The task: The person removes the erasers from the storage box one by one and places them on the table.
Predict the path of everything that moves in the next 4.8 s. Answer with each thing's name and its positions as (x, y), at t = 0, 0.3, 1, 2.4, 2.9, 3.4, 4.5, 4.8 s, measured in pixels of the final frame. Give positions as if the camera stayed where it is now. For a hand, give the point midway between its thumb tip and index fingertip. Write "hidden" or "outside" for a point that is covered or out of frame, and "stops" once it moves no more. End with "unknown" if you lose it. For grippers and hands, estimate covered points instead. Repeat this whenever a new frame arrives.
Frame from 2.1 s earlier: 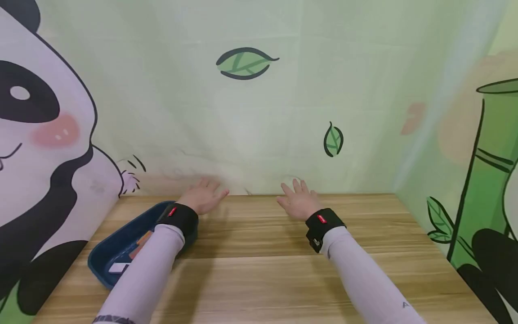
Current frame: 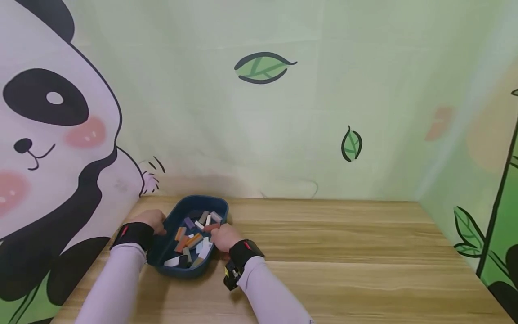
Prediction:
blue storage box: (189, 237) (213, 230) (271, 229) (288, 239) stops
black eraser: (183, 261) (212, 253) (274, 251) (291, 263) (291, 262) hidden hidden hidden
orange eraser with blue stripe: (194, 240) (218, 234) (272, 232) (289, 243) stops
long white eraser: (172, 262) (201, 255) (263, 253) (279, 265) stops
gray-green eraser: (187, 254) (215, 247) (273, 245) (290, 256) stops
red-orange and gray eraser: (182, 244) (207, 239) (263, 237) (278, 248) stops
left hand: (169, 225) (189, 223) (245, 223) (257, 224) stops
right hand: (212, 228) (237, 226) (288, 220) (310, 220) (292, 227) (282, 250) (286, 259) (290, 254)

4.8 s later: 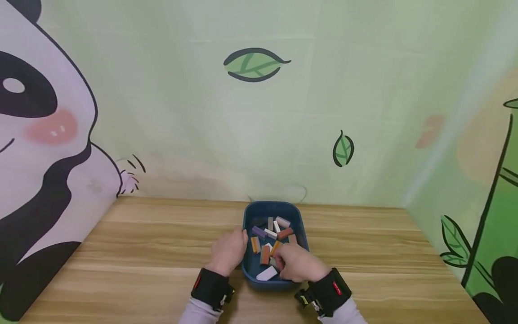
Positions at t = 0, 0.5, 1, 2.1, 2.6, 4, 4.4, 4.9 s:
black eraser: hidden (319, 233) (359, 238) (371, 251) stops
right hand: (277, 263) (306, 228) (347, 231) (359, 229) (356, 207) (268, 243) (268, 243) (270, 247)

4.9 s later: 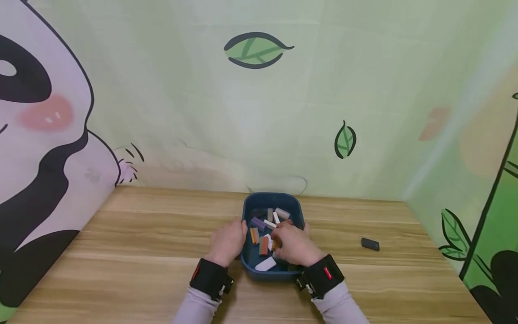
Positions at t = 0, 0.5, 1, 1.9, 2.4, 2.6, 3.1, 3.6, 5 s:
orange eraser with blue stripe: (275, 243) (277, 243) (277, 246) (330, 216) (352, 237) (351, 240) (348, 242) (349, 249) (349, 249)
right hand: (270, 239) (271, 239) (274, 240) (314, 213) (337, 236) (337, 240) (333, 239) (338, 221) (263, 257)

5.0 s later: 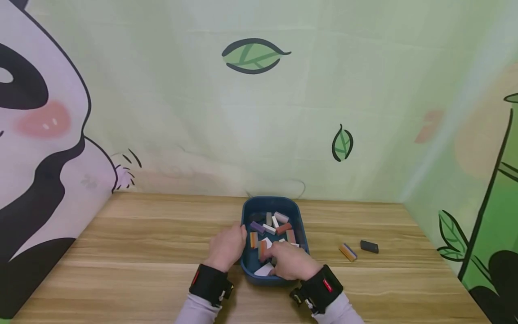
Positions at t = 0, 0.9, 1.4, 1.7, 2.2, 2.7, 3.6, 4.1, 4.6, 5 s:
long white eraser: (264, 270) (264, 268) (263, 262) (269, 246) (330, 224) (390, 238) (397, 253) stops
right hand: (262, 261) (265, 261) (263, 254) (270, 241) (324, 224) (380, 237) (388, 245) (386, 218) (346, 204) (289, 227)

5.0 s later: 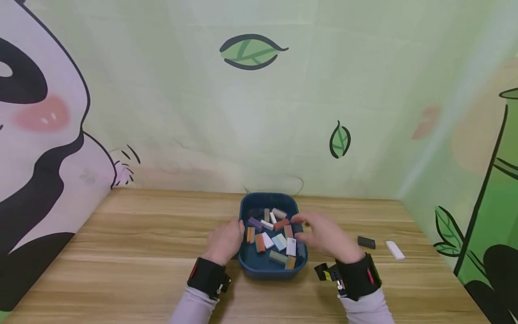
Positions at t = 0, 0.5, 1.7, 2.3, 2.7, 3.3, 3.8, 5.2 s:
gray-green eraser: (278, 257) (278, 257) (272, 256) (272, 254) (292, 236) (384, 232) (404, 256) hidden
right hand: (287, 222) (270, 241) (264, 253) (265, 250) (284, 233) (365, 229) (383, 243) (364, 199)

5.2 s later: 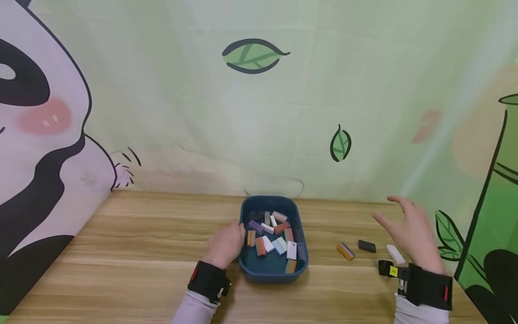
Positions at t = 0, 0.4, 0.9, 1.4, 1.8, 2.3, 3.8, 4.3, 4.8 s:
right hand: (364, 202) (273, 195) (252, 242) (251, 244) (248, 239) (248, 239) (346, 225) (345, 224) (340, 209)

